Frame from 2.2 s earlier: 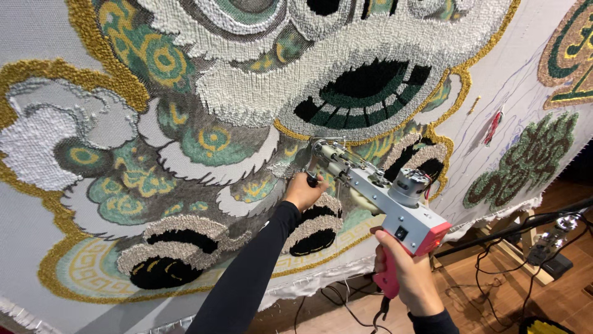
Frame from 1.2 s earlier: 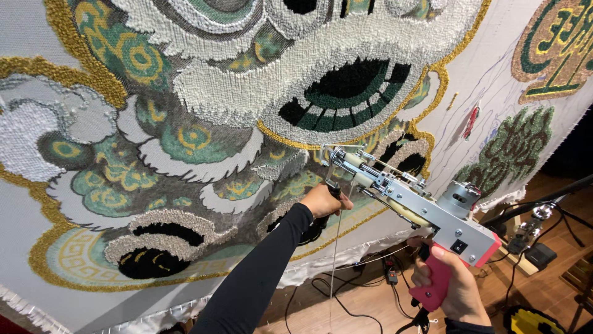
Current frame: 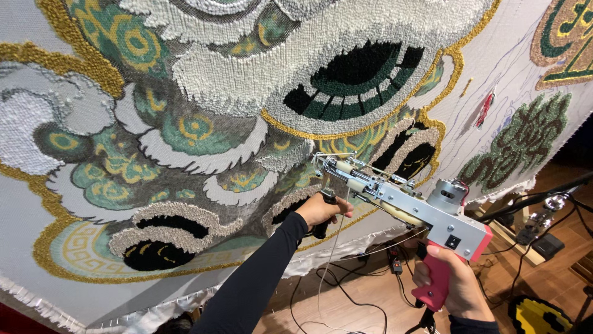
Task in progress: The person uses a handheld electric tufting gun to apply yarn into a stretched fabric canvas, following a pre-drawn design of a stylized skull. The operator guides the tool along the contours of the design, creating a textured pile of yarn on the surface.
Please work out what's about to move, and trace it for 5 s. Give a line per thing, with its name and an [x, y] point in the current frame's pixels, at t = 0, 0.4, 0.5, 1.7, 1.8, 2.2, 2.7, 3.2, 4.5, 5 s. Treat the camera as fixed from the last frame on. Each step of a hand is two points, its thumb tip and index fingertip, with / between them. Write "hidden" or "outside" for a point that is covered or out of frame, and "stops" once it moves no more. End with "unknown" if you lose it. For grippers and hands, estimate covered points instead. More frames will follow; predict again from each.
pink and silver tufting gun: [419, 208] [417, 206] [416, 205] [389, 193] [390, 191] [387, 191] [383, 192] [387, 190] [387, 183] [391, 180]
left hand: [348, 207]/[349, 211] [349, 203]/[347, 210] [349, 202]/[347, 209] [330, 187]/[330, 193] [331, 188]/[330, 192] [330, 191]/[328, 194] [329, 180]/[328, 183] [324, 176]/[328, 171] [324, 167]/[328, 162] [330, 169]/[330, 162]
right hand: [432, 247]/[428, 248] [430, 246]/[425, 248] [429, 245]/[421, 247] [383, 226]/[375, 226] [386, 225]/[376, 225] [383, 225]/[373, 227] [379, 225]/[374, 231] [380, 224]/[378, 230] [380, 214]/[375, 218] [385, 215]/[378, 213]

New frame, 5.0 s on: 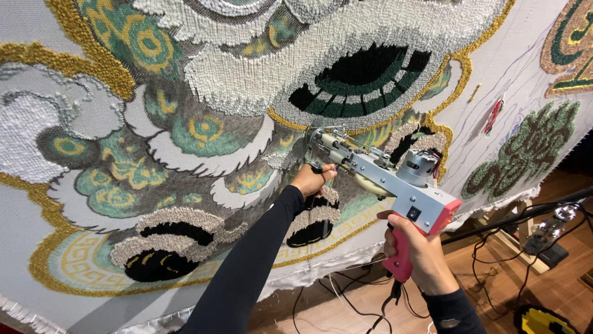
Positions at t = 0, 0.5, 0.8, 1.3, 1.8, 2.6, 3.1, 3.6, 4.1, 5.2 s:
pink and silver tufting gun: [397, 185] [425, 198] [436, 206] [442, 213] [442, 216] [425, 212] [412, 201] [395, 190] [394, 190] [388, 193]
left hand: [334, 173]/[334, 167] [359, 190]/[357, 186] [367, 194]/[354, 186] [366, 201]/[362, 202] [358, 206]/[361, 204] [346, 215]/[346, 219] [339, 204]/[342, 204] [331, 192]/[331, 196] [332, 194]/[330, 198] [320, 179]/[305, 186]
right hand: [394, 220]/[386, 218] [437, 238]/[413, 233] [449, 247]/[439, 252] [456, 260]/[432, 248] [455, 260]/[426, 247] [440, 250]/[435, 255] [423, 238]/[402, 235] [399, 225]/[384, 224] [395, 226]/[381, 225] [381, 224]/[378, 229]

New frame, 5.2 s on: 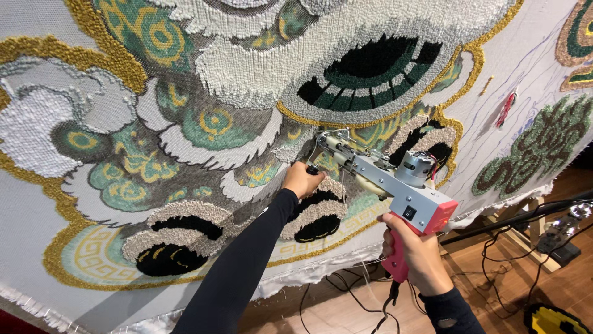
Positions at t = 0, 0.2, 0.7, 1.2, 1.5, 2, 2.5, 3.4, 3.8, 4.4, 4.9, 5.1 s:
pink and silver tufting gun: [395, 186] [395, 185] [397, 183] [400, 182] [400, 181] [430, 180] [456, 192] [437, 195] [433, 193] [418, 188] [396, 189] [396, 189]
left hand: [326, 173]/[311, 181] [324, 172]/[312, 181] [324, 168]/[312, 178] [325, 167]/[315, 175] [326, 167]/[316, 173] [363, 173]/[363, 169] [375, 191]/[374, 193] [365, 199]/[366, 201] [360, 197]/[361, 200] [353, 188]/[352, 192] [337, 174]/[339, 182] [337, 173]/[338, 181]
right hand: [388, 217]/[384, 222] [387, 216]/[387, 222] [387, 213]/[387, 220] [392, 213]/[391, 218] [392, 213]/[390, 218] [436, 219]/[421, 216] [473, 235]/[445, 228] [452, 235]/[449, 238] [444, 230]/[421, 227] [422, 224]/[406, 221] [394, 222]/[388, 226] [393, 221]/[389, 228]

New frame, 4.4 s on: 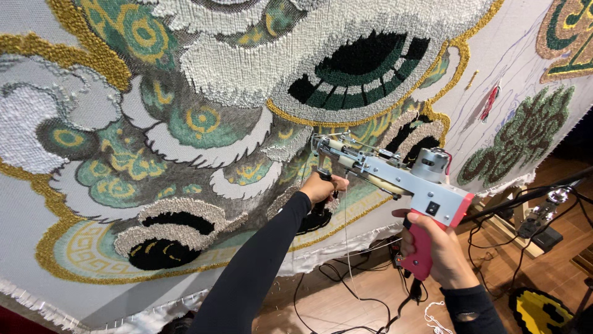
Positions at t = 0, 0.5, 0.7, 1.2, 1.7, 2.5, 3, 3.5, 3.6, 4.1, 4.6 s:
pink and silver tufting gun: [409, 182] [387, 183] [388, 182] [388, 181] [389, 179] [405, 179] [442, 191] [441, 194] [440, 193] [432, 182] [415, 179]
left hand: [345, 182]/[344, 187] [330, 169]/[332, 177] [330, 168]/[331, 176] [331, 164]/[331, 173] [330, 161]/[332, 169] [345, 163]/[345, 159] [367, 188]/[367, 190] [365, 189]/[368, 190] [365, 190]/[365, 191] [356, 188]/[358, 191] [354, 178]/[353, 180]
right hand: [412, 217]/[396, 214] [384, 215]/[379, 219] [383, 214]/[380, 221] [384, 213]/[379, 217] [385, 214]/[382, 218] [404, 214]/[399, 209] [460, 231]/[441, 225] [455, 234]/[434, 228] [455, 233]/[434, 228] [444, 221]/[423, 215] [423, 215]/[410, 210]

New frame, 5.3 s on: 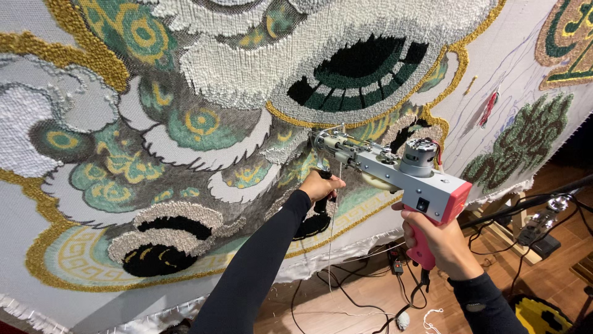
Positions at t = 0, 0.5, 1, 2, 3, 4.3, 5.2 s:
pink and silver tufting gun: [401, 177] [382, 182] [375, 183] [378, 182] [407, 187] [437, 195] [418, 186]
left hand: [343, 183]/[338, 185] [324, 170]/[315, 181] [321, 167]/[312, 181] [319, 163]/[309, 176] [347, 179]/[348, 181] [350, 203]/[350, 207] [339, 191]/[339, 194]
right hand: [406, 215]/[397, 210] [384, 217]/[389, 203] [379, 220]/[383, 202] [381, 222]/[386, 205] [416, 229]/[413, 207] [455, 240]/[440, 231] [429, 227]/[413, 217]

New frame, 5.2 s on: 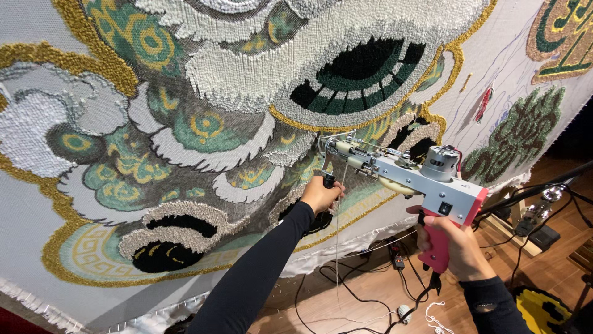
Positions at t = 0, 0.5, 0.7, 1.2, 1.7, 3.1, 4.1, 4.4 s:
pink and silver tufting gun: [418, 181] [409, 176] [407, 175] [401, 176] [387, 180] [374, 179] [368, 180] [367, 181]
left hand: [341, 188]/[341, 191] [335, 185]/[332, 190] [333, 184]/[329, 188] [330, 184]/[324, 187] [333, 173]/[328, 177] [326, 163]/[321, 169] [323, 158]/[314, 170] [322, 157]/[319, 165]
right hand: [429, 220]/[413, 211] [415, 214]/[401, 206] [413, 212]/[399, 205] [406, 211]/[396, 207] [387, 217]/[382, 210] [378, 221]/[382, 204] [382, 222]/[394, 215] [381, 222]/[392, 209]

